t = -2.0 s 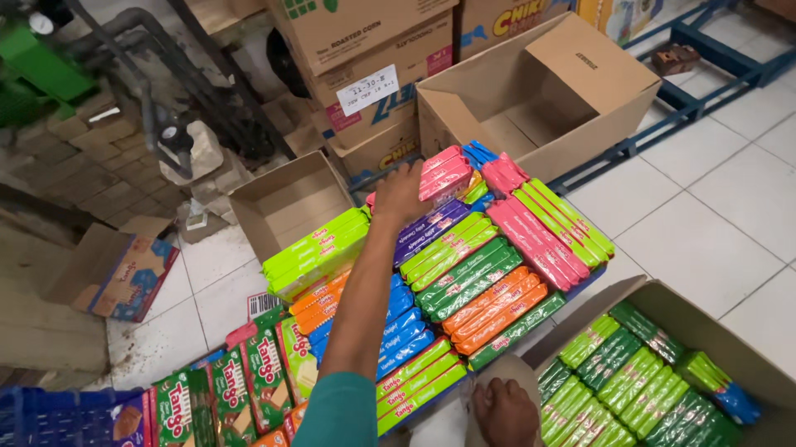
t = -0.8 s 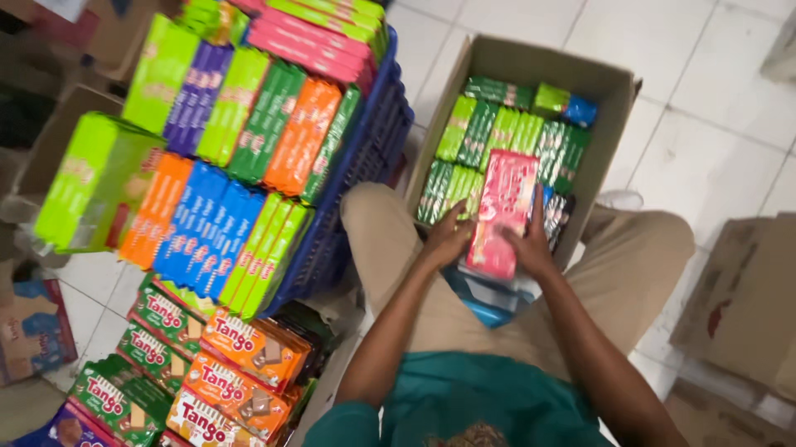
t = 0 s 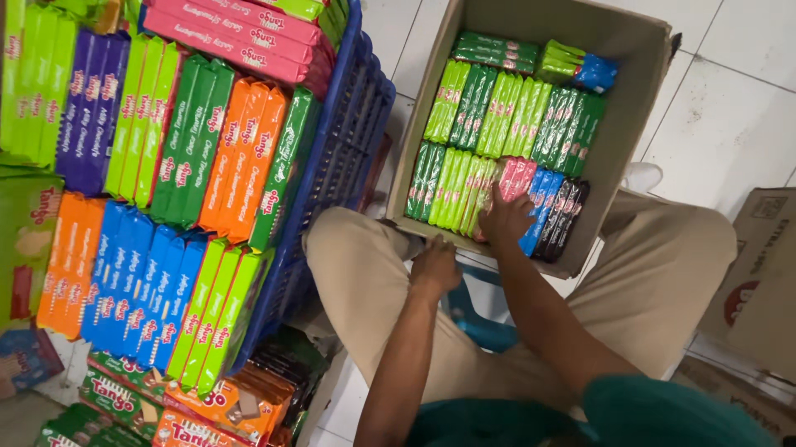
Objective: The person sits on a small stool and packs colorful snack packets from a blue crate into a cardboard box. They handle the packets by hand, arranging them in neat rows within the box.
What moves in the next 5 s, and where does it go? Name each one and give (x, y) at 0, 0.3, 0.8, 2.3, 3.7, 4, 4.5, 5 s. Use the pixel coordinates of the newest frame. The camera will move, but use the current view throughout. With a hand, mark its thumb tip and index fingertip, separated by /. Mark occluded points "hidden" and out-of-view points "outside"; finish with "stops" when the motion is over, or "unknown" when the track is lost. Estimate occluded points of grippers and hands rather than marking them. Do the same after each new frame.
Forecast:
bunch of pink wafer packets: (514, 185) (516, 190) (516, 193) hidden (511, 208) stops
bunch of lime green wafer packets: (25, 246) (25, 246) (25, 246) outside (483, 185) (489, 187) (489, 190) (478, 208)
left hand: (460, 269)/(452, 247) (464, 270)/(452, 248) (469, 269)/(457, 251) (26, 286)/outside (449, 259)/(433, 245) (460, 253)/(437, 244) (457, 252)/(439, 240) (378, 293)/(365, 290)
right hand: (482, 209)/(494, 182) (481, 218)/(489, 198) (474, 235)/(484, 214) (328, 317)/(339, 308) (467, 188)/(481, 160) (458, 213)/(472, 187) (457, 224)/(464, 202) (403, 297)/(399, 282)

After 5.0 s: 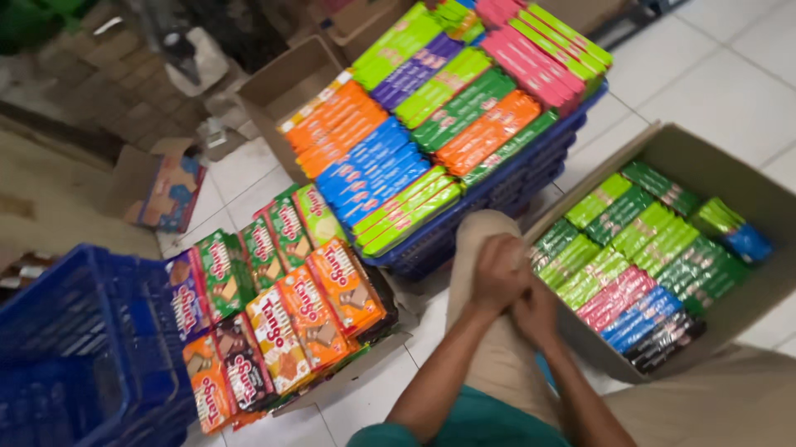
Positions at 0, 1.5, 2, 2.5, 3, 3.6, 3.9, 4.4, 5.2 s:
bunch of lime green wafer packets: (404, 207) (571, 240) (599, 235) (588, 251) (589, 245) (572, 254) stops
bunch of blue wafer packets: (383, 184) (383, 184) (383, 184) (383, 184) (383, 184) (383, 184) (398, 178) (403, 192) (609, 218)
left hand: (526, 252)/(522, 241) (552, 255)/(538, 222) (562, 260)/(559, 248) (577, 250)/(563, 245) (568, 249)/(560, 248) (407, 205)/(375, 169) (393, 210)/(375, 170) (401, 227)/(372, 181) (545, 241)/(548, 226)
right hand: (513, 292)/(515, 280) (571, 263)/(626, 232) (586, 230)/(623, 218) (554, 250)/(577, 241) (559, 258)/(574, 244) (453, 307)/(447, 289) (450, 300)/(450, 289) (464, 294)/(477, 263) (598, 201)/(641, 194)

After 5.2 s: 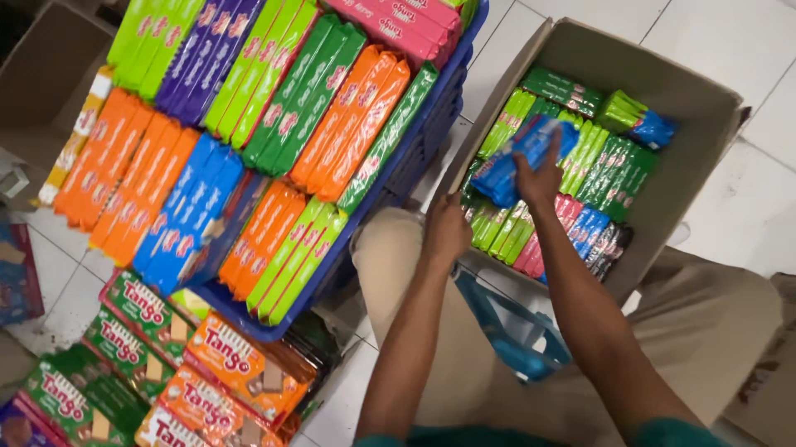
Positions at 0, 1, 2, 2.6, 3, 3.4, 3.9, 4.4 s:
bunch of blue wafer packets: (522, 159) (476, 185) (477, 176) stops
bunch of blue wafer packets: (189, 214) (189, 214) (189, 214) (189, 214) (211, 194) (172, 246) (525, 230) (556, 112)
left hand: (463, 215)/(462, 195) (469, 204)/(468, 186) (480, 199)/(483, 192) (241, 217)/(178, 188) (240, 212)/(183, 177) (203, 272)/(122, 225) (515, 245)/(489, 201) (496, 197)/(480, 180)
right hand: (507, 149)/(550, 126) (469, 190)/(484, 143) (467, 235)/(470, 218) (440, 290)/(433, 261) (434, 305)/(429, 269) (437, 309)/(442, 262) (530, 242)/(572, 189) (540, 110)/(591, 93)

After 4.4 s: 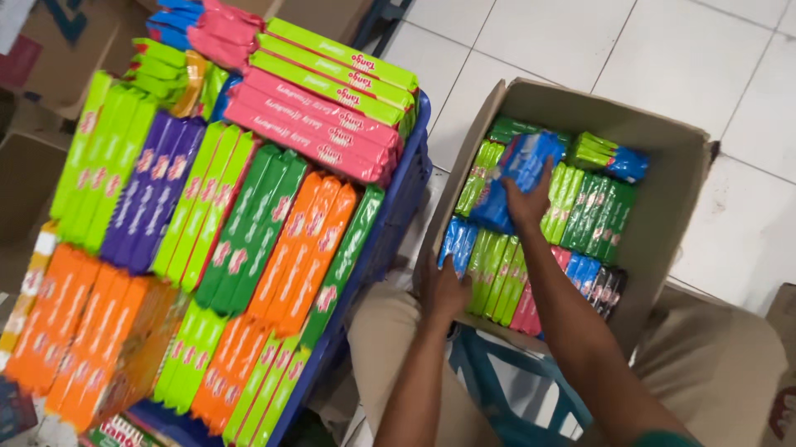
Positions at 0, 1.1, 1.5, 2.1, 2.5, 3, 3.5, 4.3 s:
bunch of blue wafer packets: (517, 180) (483, 172) stops
bunch of orange wafer packets: (106, 348) (106, 348) (106, 348) (106, 348) (119, 322) outside (530, 298) (527, 165)
left hand: (470, 276)/(452, 257) (433, 284)/(437, 272) (220, 388)/(202, 376) (170, 330)/(105, 320) (166, 326)/(93, 312) outside/(101, 429) (488, 313)/(478, 283) (497, 272)/(488, 258)
right hand: (502, 178)/(549, 157) (445, 285)/(447, 259) (375, 394)/(355, 372) (363, 381)/(357, 356) (361, 380)/(354, 357) (365, 398)/(362, 337) (532, 304)/(576, 264) (505, 175)/(526, 158)

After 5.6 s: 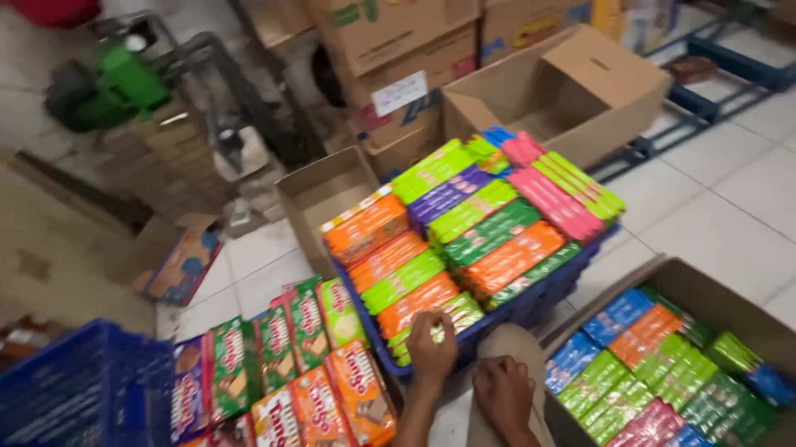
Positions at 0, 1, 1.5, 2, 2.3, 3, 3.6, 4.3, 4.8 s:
bunch of orange wafer packets: (367, 227) (378, 223) (389, 232) (617, 374) (683, 403) (700, 350) (678, 347) stops
left hand: (443, 312)/(443, 318) (377, 243)/(364, 216) (392, 255)/(371, 220) (620, 380)/(592, 331) (628, 373)/(619, 348) (622, 380)/(607, 359) (617, 369)/(606, 354) (553, 290)/(539, 265) (513, 268)/(519, 259)
right hand: (477, 369)/(481, 360) (478, 359)/(485, 356) (468, 362)/(483, 352) (628, 409)/(659, 361) (680, 413)/(731, 409) (675, 341)/(706, 344) (621, 376)/(644, 367) (490, 406)/(502, 370) (492, 410)/(502, 371)

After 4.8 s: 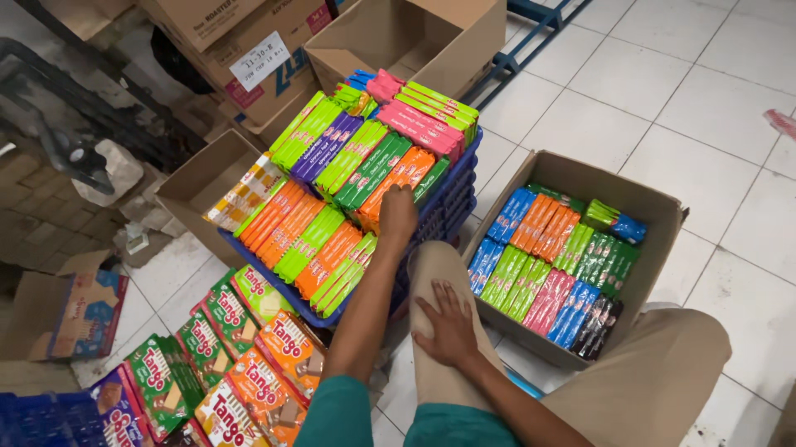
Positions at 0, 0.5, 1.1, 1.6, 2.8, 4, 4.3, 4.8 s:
dark green wafer packet: (430, 180) (433, 180) (581, 237) (613, 246) (583, 240) stops
bunch of orange wafer packets: (400, 179) (400, 179) (400, 179) (400, 179) (400, 179) (400, 179) (418, 177) (559, 240)
left hand: (403, 206)/(407, 197) (412, 203)/(412, 198) (566, 264)/(571, 248) (542, 288)/(541, 274) (538, 268)/(536, 259) (424, 202)/(408, 169) (424, 200)/(403, 171) (544, 252)/(532, 226)
right hand: (415, 335)/(416, 299) (418, 332)/(421, 296) (572, 246)/(591, 245) (605, 238)/(622, 245) (567, 246)/(584, 239) (425, 306)/(427, 280) (429, 305)/(438, 273) (550, 266)/(586, 244)

